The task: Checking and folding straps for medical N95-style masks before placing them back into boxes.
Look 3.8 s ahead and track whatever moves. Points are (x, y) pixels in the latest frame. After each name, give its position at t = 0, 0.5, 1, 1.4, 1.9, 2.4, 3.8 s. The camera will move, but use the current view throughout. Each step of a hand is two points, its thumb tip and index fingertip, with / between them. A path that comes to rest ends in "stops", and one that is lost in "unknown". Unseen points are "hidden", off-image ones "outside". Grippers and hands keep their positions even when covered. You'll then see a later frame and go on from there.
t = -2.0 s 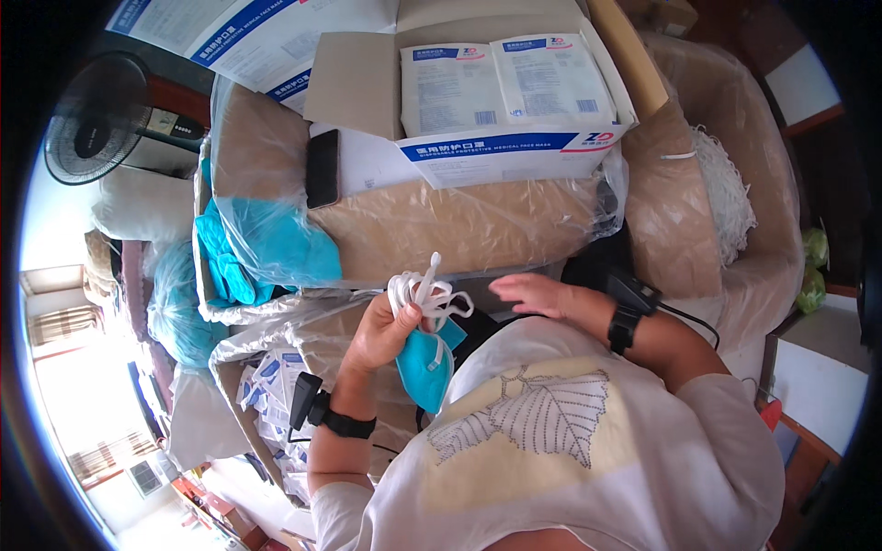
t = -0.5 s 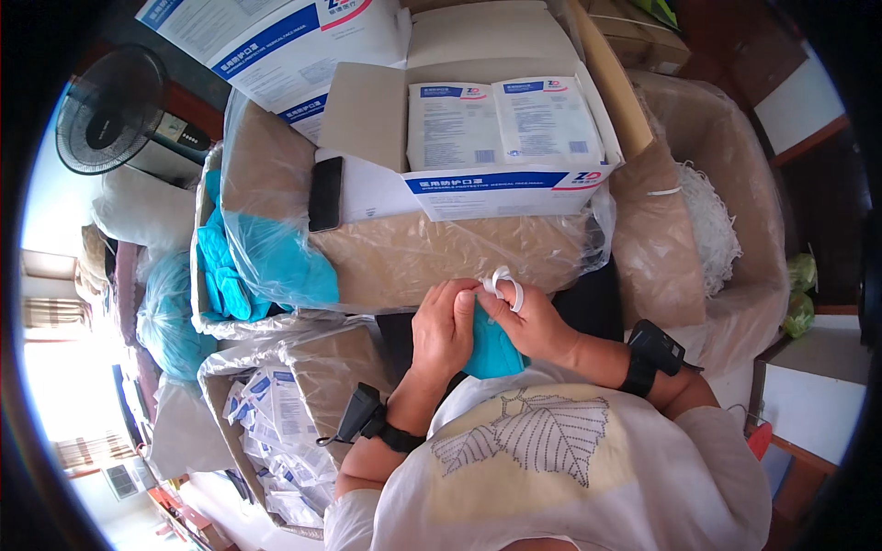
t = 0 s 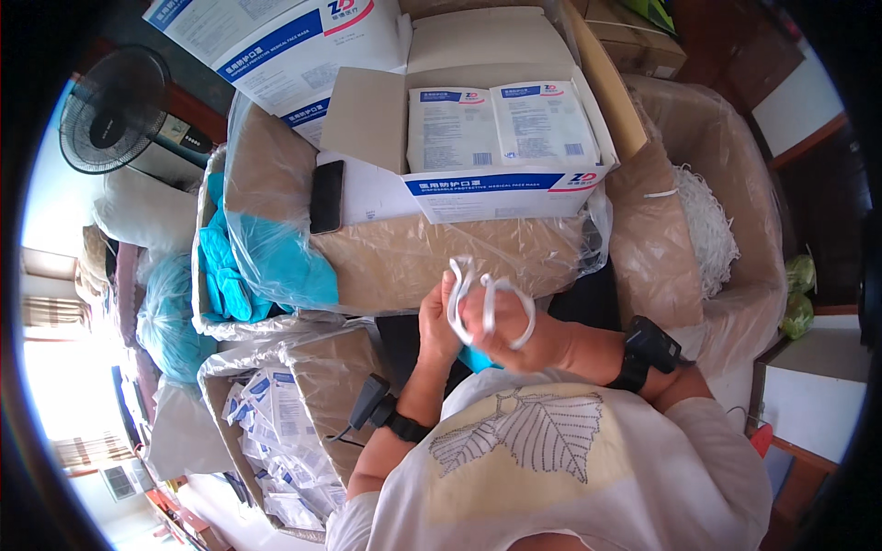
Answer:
teal folded masks: (475, 357) (469, 304) (356, 314) (400, 335) (467, 338) (466, 367) (412, 312)
white elastic mask straps: (488, 303) (503, 316) (533, 203) (451, 254) (488, 291) (492, 321) hidden
left hand: (445, 280)/(465, 286) (458, 250)/(454, 268) (339, 248)/(362, 276) (388, 268)/(415, 273) (461, 295)/(456, 286) (470, 313)/(463, 317) (384, 306)/(389, 290)
right hand: (471, 344)/(470, 340) (475, 361)/(497, 354) (506, 231)/(504, 232) (432, 323)/(438, 279) (484, 325)/(484, 308) (484, 334)/(493, 356) (714, 170)/(709, 178)

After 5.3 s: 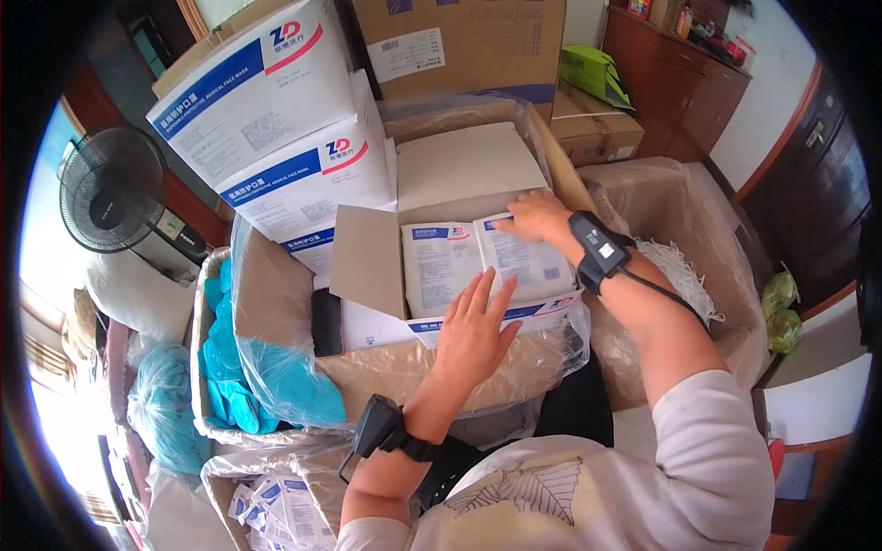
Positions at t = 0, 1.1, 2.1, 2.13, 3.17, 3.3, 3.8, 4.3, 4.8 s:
white mask packets: (526, 255) (573, 276) (490, 449) (491, 455) (457, 429) (452, 435) (460, 421) (268, 526) hidden
teal folded masks: hidden hidden hidden hidden (466, 414) (461, 418) (466, 369) (530, 318) (462, 394)
white elastic mask straps: hidden hidden hidden hidden hidden hidden hidden (503, 329) (424, 392)
left hand: (510, 323)/(509, 286) (542, 272)/(521, 225) (510, 420)/(502, 419) (509, 418)/(504, 419) (409, 390)/(413, 394) (409, 397)/(416, 398) (402, 395)/(415, 396) (234, 534)/(235, 532) (342, 445)/(335, 421)
right hand: (502, 223)/(520, 212) (607, 247)/(605, 215) (524, 421)/(537, 413) (523, 420)/(535, 407) (498, 421)/(500, 406) (482, 423)/(488, 412) (510, 360)/(504, 343) (586, 304)/(564, 295) (514, 383)/(501, 363)

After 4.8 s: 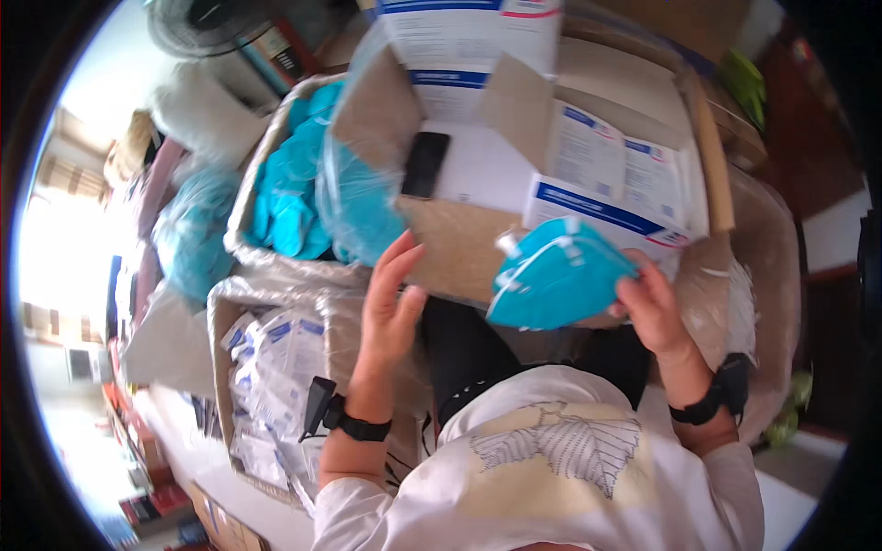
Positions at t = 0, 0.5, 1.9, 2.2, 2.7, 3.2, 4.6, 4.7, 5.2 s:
teal folded masks: (562, 275) (609, 314) (617, 138) (562, 104) (596, 191) (546, 368) (456, 302) (466, 344) (519, 394)
white elastic mask straps: (524, 258) (590, 323) (630, 244) (602, 253) (613, 278) hidden (540, 319) (541, 341) (571, 346)
left hand: (405, 284)/(408, 254) (589, 313)/(600, 289) (573, 154)/(580, 133) (516, 128)/(523, 106) (552, 192)/(539, 158) (615, 313)/(594, 311) (522, 281)/(518, 256) (533, 329)/(534, 286) (576, 353)/(580, 352)
right hand: (622, 284)/(613, 260) (645, 309)/(648, 270) (626, 273)/(601, 254) (625, 309)/(604, 314) (623, 237)/(611, 236) (574, 340)/(568, 348) (565, 344)/(554, 356) (566, 347)/(557, 354) (587, 342)/(587, 338)

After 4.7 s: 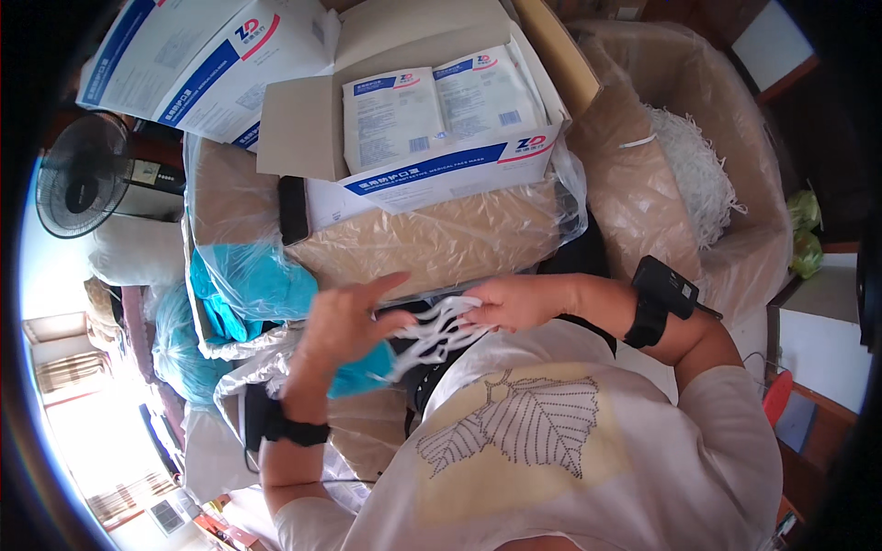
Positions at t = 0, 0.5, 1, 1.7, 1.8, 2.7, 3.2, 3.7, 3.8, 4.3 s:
teal folded masks: (356, 368) (444, 384) (444, 379) (433, 379) (428, 382) (440, 368) (440, 394) (420, 344) stops
white elastic mask straps: (434, 328) (475, 315) (493, 305) (490, 300) (490, 304) (465, 316) (458, 325) (457, 317) (456, 317) (406, 292)
left hand: (413, 324)/(401, 280) (483, 321)/(493, 313) (490, 319)/(498, 309) (482, 323)/(486, 330) (482, 324)/(487, 333) (472, 308)/(460, 318) (441, 308)/(471, 324) (461, 318)/(451, 312) (457, 317)/(449, 312) (379, 258)/(415, 273)
right hand: (466, 321)/(467, 328) (486, 306)/(491, 298) (515, 303)/(516, 296) (510, 301)/(515, 310) (508, 301)/(514, 317) (476, 331)/(497, 346) (488, 322)/(522, 341) (495, 327)/(527, 343) (506, 330)/(536, 346) (483, 281)/(482, 299)

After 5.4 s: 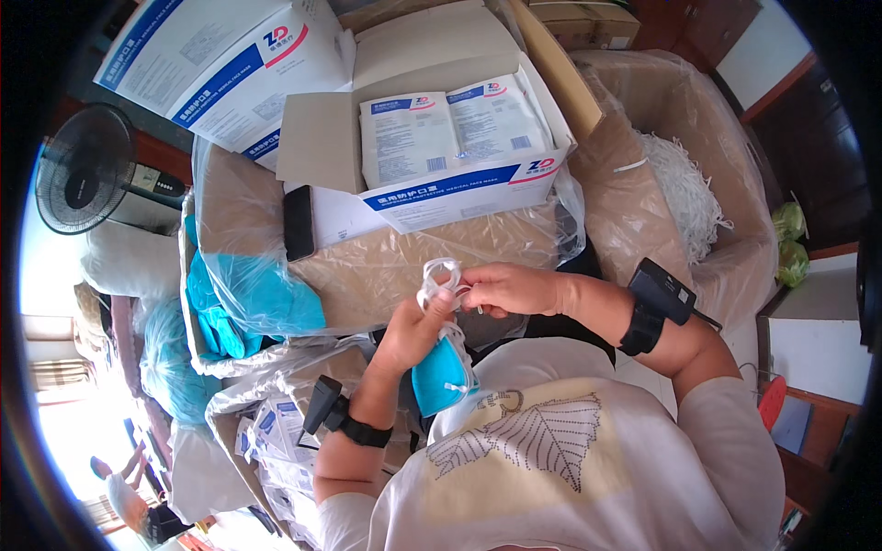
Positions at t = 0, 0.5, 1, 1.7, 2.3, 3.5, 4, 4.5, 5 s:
teal folded masks: (440, 375) (436, 381) (429, 390) (365, 391) (421, 339) (494, 309) (481, 305) (488, 315) (478, 328)
white elastic mask straps: (442, 292) (464, 297) (484, 323) (347, 322) (372, 270) (502, 272) (488, 272) (493, 266) (475, 260)
left hand: (450, 293)/(459, 283) (469, 315)/(468, 305) (482, 344)/(484, 337) (350, 321)/(362, 329) (363, 269)/(376, 254) (466, 306)/(444, 275) (454, 306)/(432, 280) (456, 300)/(449, 275) (447, 277)/(455, 284)
right hand: (464, 302)/(458, 308) (475, 315)/(484, 323) (506, 342)/(515, 339) (576, 304)/(570, 313) (448, 323)/(442, 332) (522, 293)/(509, 291) (511, 299)/(498, 303) (495, 290)/(484, 278) (481, 282)/(468, 287)

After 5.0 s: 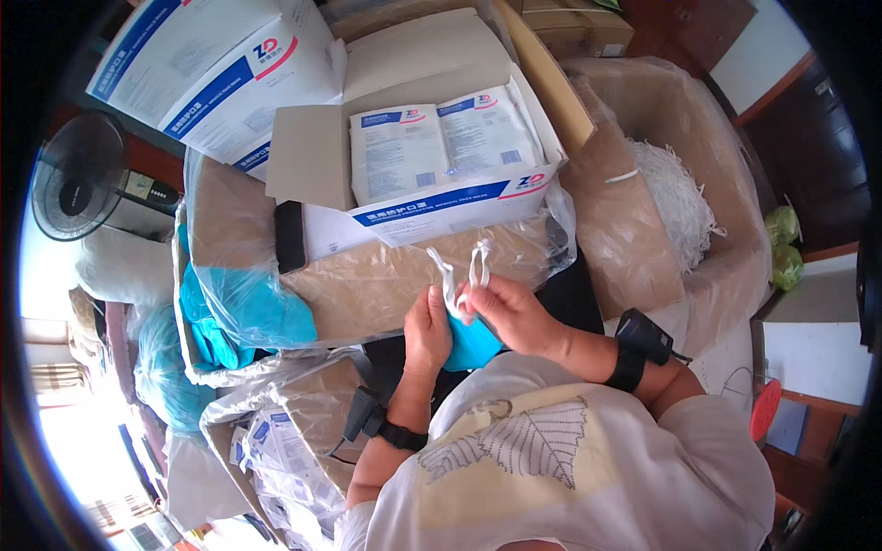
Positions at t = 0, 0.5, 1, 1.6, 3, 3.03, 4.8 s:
teal folded masks: (469, 342) (343, 334) (375, 357) (428, 365) (361, 345) (359, 343) hidden
white elastic mask straps: (464, 275) (472, 309) (411, 295) (445, 328) hidden hidden hidden
left hand: (437, 291)/(446, 297) (324, 322)/(337, 324) (361, 302)/(377, 318) (436, 320)/(431, 313) (322, 331)/(339, 323) (324, 326)/(342, 318) (386, 252)/(374, 221)
right hand: (471, 298)/(458, 302) (511, 319)/(515, 317) (416, 340)/(415, 300) (438, 347)/(439, 333) (669, 135)/(669, 133) (661, 139)/(659, 135) (416, 133)/(419, 139)

